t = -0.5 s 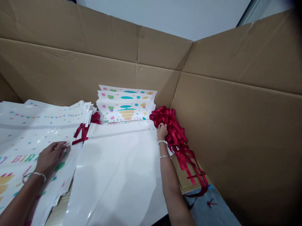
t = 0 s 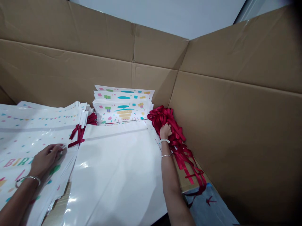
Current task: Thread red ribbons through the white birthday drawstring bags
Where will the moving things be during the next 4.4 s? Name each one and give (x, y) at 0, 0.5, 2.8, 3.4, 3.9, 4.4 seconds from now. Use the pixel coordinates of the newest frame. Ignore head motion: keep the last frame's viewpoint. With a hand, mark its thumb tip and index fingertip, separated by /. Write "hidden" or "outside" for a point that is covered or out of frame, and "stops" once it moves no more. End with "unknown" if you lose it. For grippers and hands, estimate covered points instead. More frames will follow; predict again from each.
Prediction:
red satin ribbon: hidden (147, 116) (49, 154) (46, 159) (40, 161) (42, 162)
thin metal threading rod: (123, 122) (123, 122) (123, 122) (123, 122) (122, 119) (112, 169)
right hand: (165, 125)/(166, 124) (142, 118)/(139, 116) (113, 131)/(105, 131) (114, 128)/(111, 127) (121, 118)/(118, 118) (97, 142)/(97, 143)

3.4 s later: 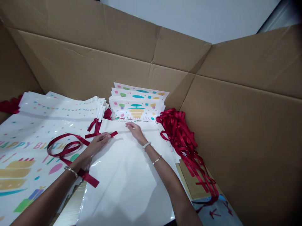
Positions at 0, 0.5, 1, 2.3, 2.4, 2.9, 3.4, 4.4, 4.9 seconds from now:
red satin ribbon: (70, 146) (65, 147) (66, 148) (65, 148) (65, 149) (64, 149) (64, 149) (65, 153) (66, 153)
thin metal threading rod: (134, 120) (135, 117) (127, 164) (128, 173) (129, 173) (130, 171) (130, 171) (128, 171) hidden
left hand: (112, 137)/(110, 140) (108, 135)/(105, 140) (105, 133)/(104, 136) (105, 133)/(103, 137) (106, 133)/(103, 137) (105, 133)/(102, 138) (104, 133)/(105, 131) (104, 132)/(107, 133) (101, 131)/(102, 133)
right hand: (128, 124)/(125, 123) (133, 115)/(131, 115) (113, 136)/(113, 137) (114, 148)/(114, 151) (114, 148)/(114, 151) (115, 149)/(114, 152) (114, 150)/(113, 155) (113, 147)/(112, 148) (100, 133)/(99, 136)

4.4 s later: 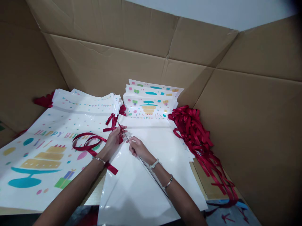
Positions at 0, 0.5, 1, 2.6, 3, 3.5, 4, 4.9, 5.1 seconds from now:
white birthday drawstring bag: (149, 166) (149, 166) (149, 166) hidden (107, 158) stops
red satin ribbon: (90, 143) (90, 143) (90, 142) (131, 166) (147, 177) (146, 179) (146, 175) stops
thin metal threading rod: (144, 163) hidden hidden (202, 138) (197, 144) (190, 140) (185, 135) (180, 135) (181, 136)
right hand: (129, 140)/(128, 141) (117, 127)/(116, 129) (120, 129)/(119, 132) (167, 127)/(168, 128) (164, 134)/(166, 134) (160, 134)/(161, 135) (156, 133)/(160, 134) (154, 134)/(158, 133) (156, 133)/(160, 134)

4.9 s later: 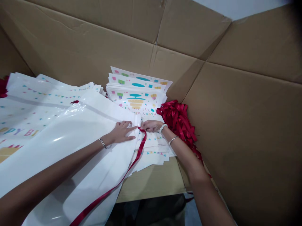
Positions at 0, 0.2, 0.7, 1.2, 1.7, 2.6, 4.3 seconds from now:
white birthday drawstring bag: (78, 160) (78, 160) (77, 161) (78, 162) (78, 163) (78, 161) (84, 168)
red satin ribbon: (125, 175) (125, 175) (124, 174) (123, 176) (127, 174) (174, 148) (168, 149)
thin metal threading rod: (165, 132) (165, 132) (157, 132) (158, 132) (151, 131) hidden hidden
right hand: (138, 130)/(143, 129) (140, 129)/(145, 131) (146, 131)/(145, 130) (142, 130)/(143, 129) (161, 127)/(159, 129) (183, 140)/(184, 139) (151, 126)/(152, 127)

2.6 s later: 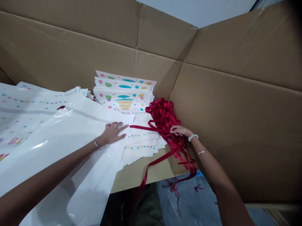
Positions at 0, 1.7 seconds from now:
white birthday drawstring bag: (68, 163) (75, 169)
red satin ribbon: (163, 141) (156, 143)
right hand: (170, 133)/(171, 132) (139, 124)/(141, 124)

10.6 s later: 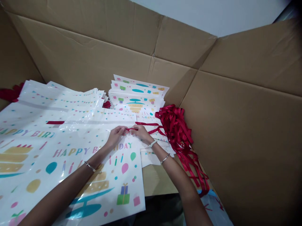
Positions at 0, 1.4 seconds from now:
white birthday drawstring bag: (94, 169) (79, 171)
left hand: (127, 128)/(127, 128) (128, 143)/(132, 135)
right hand: (129, 130)/(131, 132) (141, 125)/(142, 126)

